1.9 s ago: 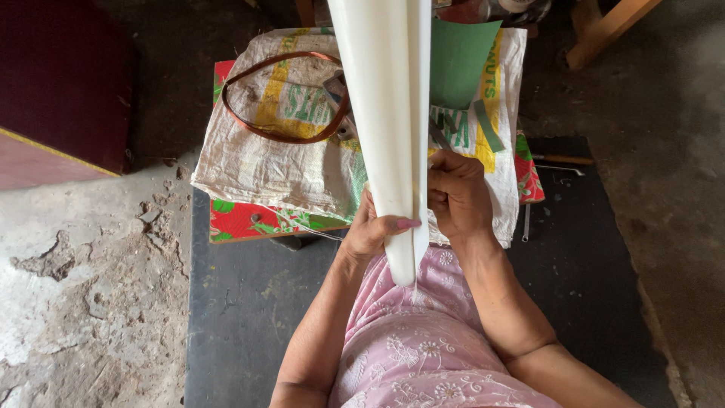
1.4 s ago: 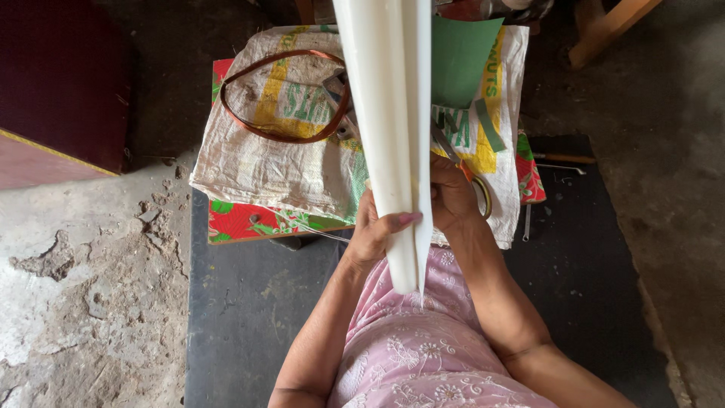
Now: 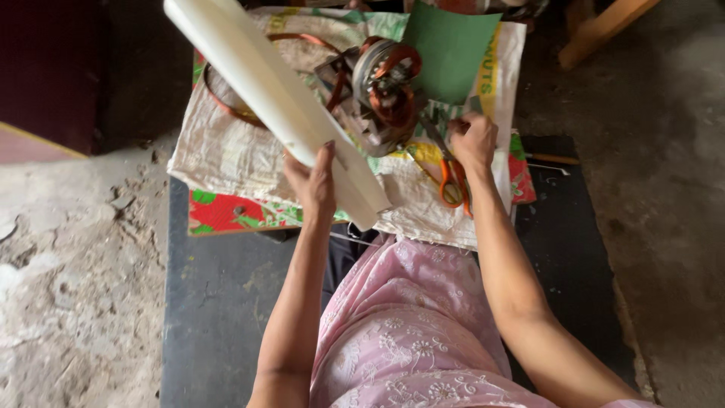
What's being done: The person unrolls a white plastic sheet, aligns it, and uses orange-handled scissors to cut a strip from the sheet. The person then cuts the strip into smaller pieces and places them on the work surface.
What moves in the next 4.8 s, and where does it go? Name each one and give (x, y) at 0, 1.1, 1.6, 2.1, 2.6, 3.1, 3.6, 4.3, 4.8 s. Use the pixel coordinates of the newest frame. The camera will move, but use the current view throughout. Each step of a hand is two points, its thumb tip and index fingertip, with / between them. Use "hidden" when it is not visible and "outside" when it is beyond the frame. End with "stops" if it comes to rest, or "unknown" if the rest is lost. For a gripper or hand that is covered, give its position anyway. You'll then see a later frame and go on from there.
white plastic sheet: (278, 100) (287, 133) (292, 136) (291, 135) (292, 114) (298, 122) (292, 127) (282, 146) (274, 114)
small green paper strip: hidden (380, 176) (383, 178) (381, 179) (374, 185) (371, 198) (344, 201) (352, 199) (377, 166)
left hand: (329, 147)/(313, 139) (331, 155)/(318, 152) (332, 166)/(323, 153) (334, 163)/(325, 151) (322, 159)/(327, 146) (272, 156)/(302, 139) (279, 164)/(301, 155) (254, 151)/(208, 135) (196, 143)/(194, 134)
right hand: (454, 122)/(457, 121) (389, 186)/(389, 189) (390, 186)/(396, 190) (390, 187)/(396, 191) (386, 197)/(390, 198) (371, 208)/(378, 212) (351, 211)/(359, 214) (359, 212)/(369, 212) (382, 173)/(392, 182)

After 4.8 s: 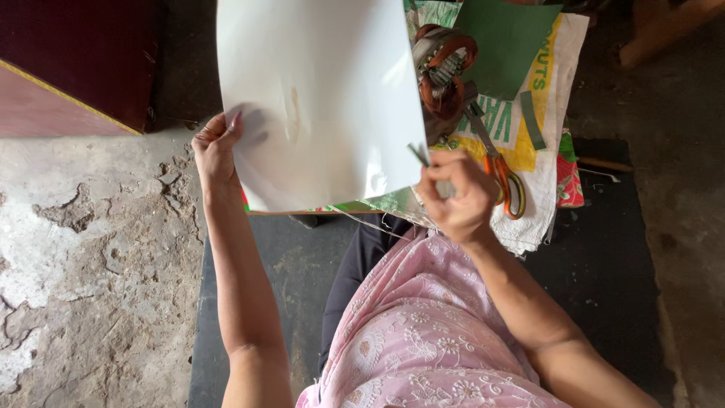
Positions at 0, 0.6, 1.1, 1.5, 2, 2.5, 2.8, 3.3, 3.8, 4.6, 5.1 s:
white plastic sheet: (319, 96) (462, 54) (493, 45) (488, 57) (488, 59) (493, 57) (491, 55) (494, 60) (499, 63) (508, 77) (515, 78)
small green paper strip: (418, 156) (648, 40) (659, 28) (625, 49) (433, 149) (427, 143) (426, 139) (423, 147) (425, 148) (430, 149) (431, 145)
left hand: (241, 120)/(240, 110) (318, 58)/(316, 52) (388, 60)/(374, 17) (409, 75)/(385, 31) (410, 78)/(384, 37) (417, 103)/(400, 75) (422, 144)/(417, 138) (421, 142)/(422, 142) (423, 142)/(421, 143) (427, 143)/(426, 146) (430, 139)/(431, 143)
right hand: (423, 164)/(432, 174) (649, 67)/(655, 75) (657, 48)/(662, 61) (625, 69)/(629, 78) (441, 163)/(443, 164) (430, 158)/(438, 160) (432, 157)/(437, 161) (436, 156)/(441, 155) (435, 161)/(444, 142) (437, 157)/(442, 146) (438, 155)/(443, 144)

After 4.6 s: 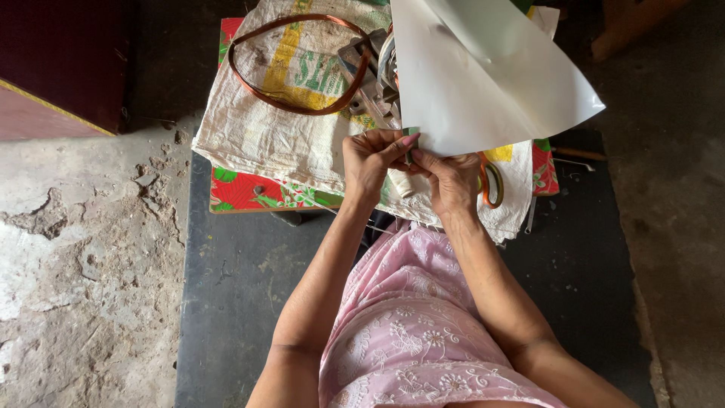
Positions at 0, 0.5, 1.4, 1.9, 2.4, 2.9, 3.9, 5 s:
orange-handled scissors: (483, 163) (483, 163) (483, 163) (471, 158) (472, 170) (491, 241) (434, 211) (438, 213)
left hand: (408, 138)/(407, 140) (410, 133)/(412, 137) (413, 135)/(413, 140) (414, 136)/(411, 141) (413, 135)/(410, 139) (413, 133)/(409, 138) (423, 131)/(420, 136) (417, 135)/(418, 136)
right hand: (418, 151)/(423, 140) (419, 149)/(423, 137) (420, 151)/(424, 142) (467, 177)/(476, 165) (482, 189)/(489, 174) (521, 268)/(504, 235) (447, 247)/(427, 218) (450, 239)/(432, 233)

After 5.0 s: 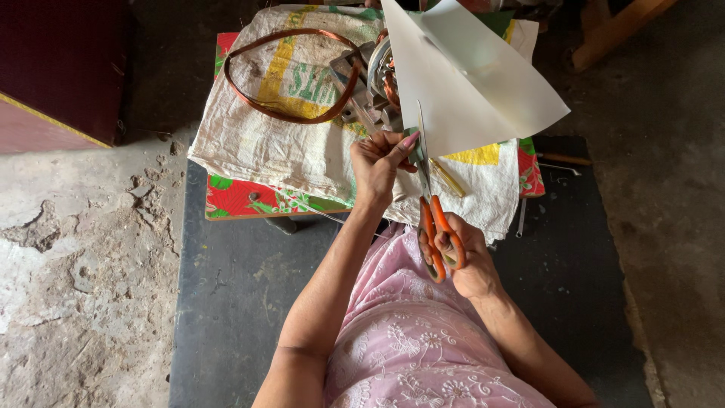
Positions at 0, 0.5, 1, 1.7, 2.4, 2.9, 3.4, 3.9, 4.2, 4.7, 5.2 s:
small green paper strip: (412, 145) (412, 145) (410, 144) (403, 142) (351, 164) hidden hidden hidden hidden hidden (344, 170)
left hand: (409, 138)/(410, 139) (409, 138)/(408, 137) (406, 138)/(407, 139) (397, 134)/(399, 137) (345, 155)/(340, 161) (403, 76)/(386, 110) (431, 89)/(416, 94) (404, 99)/(404, 102) (401, 106)/(400, 105) (403, 105)/(402, 102) (396, 107)/(398, 101)
right hand: (443, 236)/(426, 232) (438, 244)/(432, 244) (434, 246)/(434, 237) (431, 244)/(428, 235) (432, 248)/(429, 235) (428, 250)/(429, 237) (431, 252)/(435, 233) (431, 252)/(429, 239) (438, 248)/(430, 239) stops

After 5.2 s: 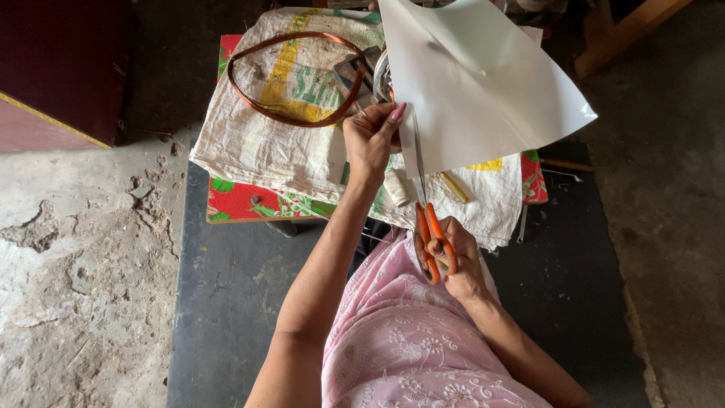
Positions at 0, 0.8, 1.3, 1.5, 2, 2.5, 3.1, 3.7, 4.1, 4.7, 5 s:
white plastic sheet: (478, 84) (473, 87) (475, 84) (475, 83) (478, 85) (475, 84) (478, 86) (478, 85) (476, 82) (486, 71) (486, 73)
orange-handled scissors: (425, 207) (424, 207) (424, 208) (424, 209) (427, 203) (427, 204) (428, 197) (430, 194) (431, 195) (426, 198) (424, 195)
left hand: (400, 112)/(402, 107) (402, 109)/(406, 107) (400, 112)/(404, 107) (400, 113)/(404, 108) (408, 115)/(412, 114) (405, 114)/(410, 114) (409, 118)/(408, 120) (414, 122)/(413, 125) (410, 125)/(412, 125) (403, 100)/(405, 106) (401, 105)/(398, 121)
right hand: (438, 249)/(435, 244) (438, 246)/(427, 236) (432, 247)/(428, 242) (427, 246)/(435, 239) (437, 240)/(429, 236) (429, 240)/(435, 234) (431, 234)/(433, 231) (437, 230)/(430, 226) (426, 231)/(437, 224) (421, 236)/(432, 228) (425, 232)/(427, 226)

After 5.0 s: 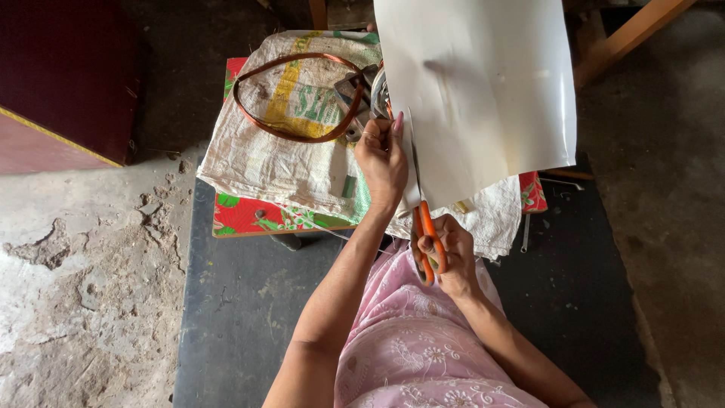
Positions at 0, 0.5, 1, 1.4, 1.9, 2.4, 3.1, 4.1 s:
left hand: (398, 121)/(395, 136) (395, 127)/(398, 134) (395, 128)/(394, 140) (397, 128)/(391, 146) (400, 132)/(395, 151) (402, 132)/(397, 153) (397, 107)/(397, 121) (388, 123)/(392, 135)
right hand: (423, 241)/(425, 236) (427, 241)/(428, 237) (422, 241)/(425, 234) (426, 238)/(430, 236) (429, 229)/(427, 226) (421, 231)/(424, 225) (406, 240)/(417, 226) (415, 233)/(421, 229)

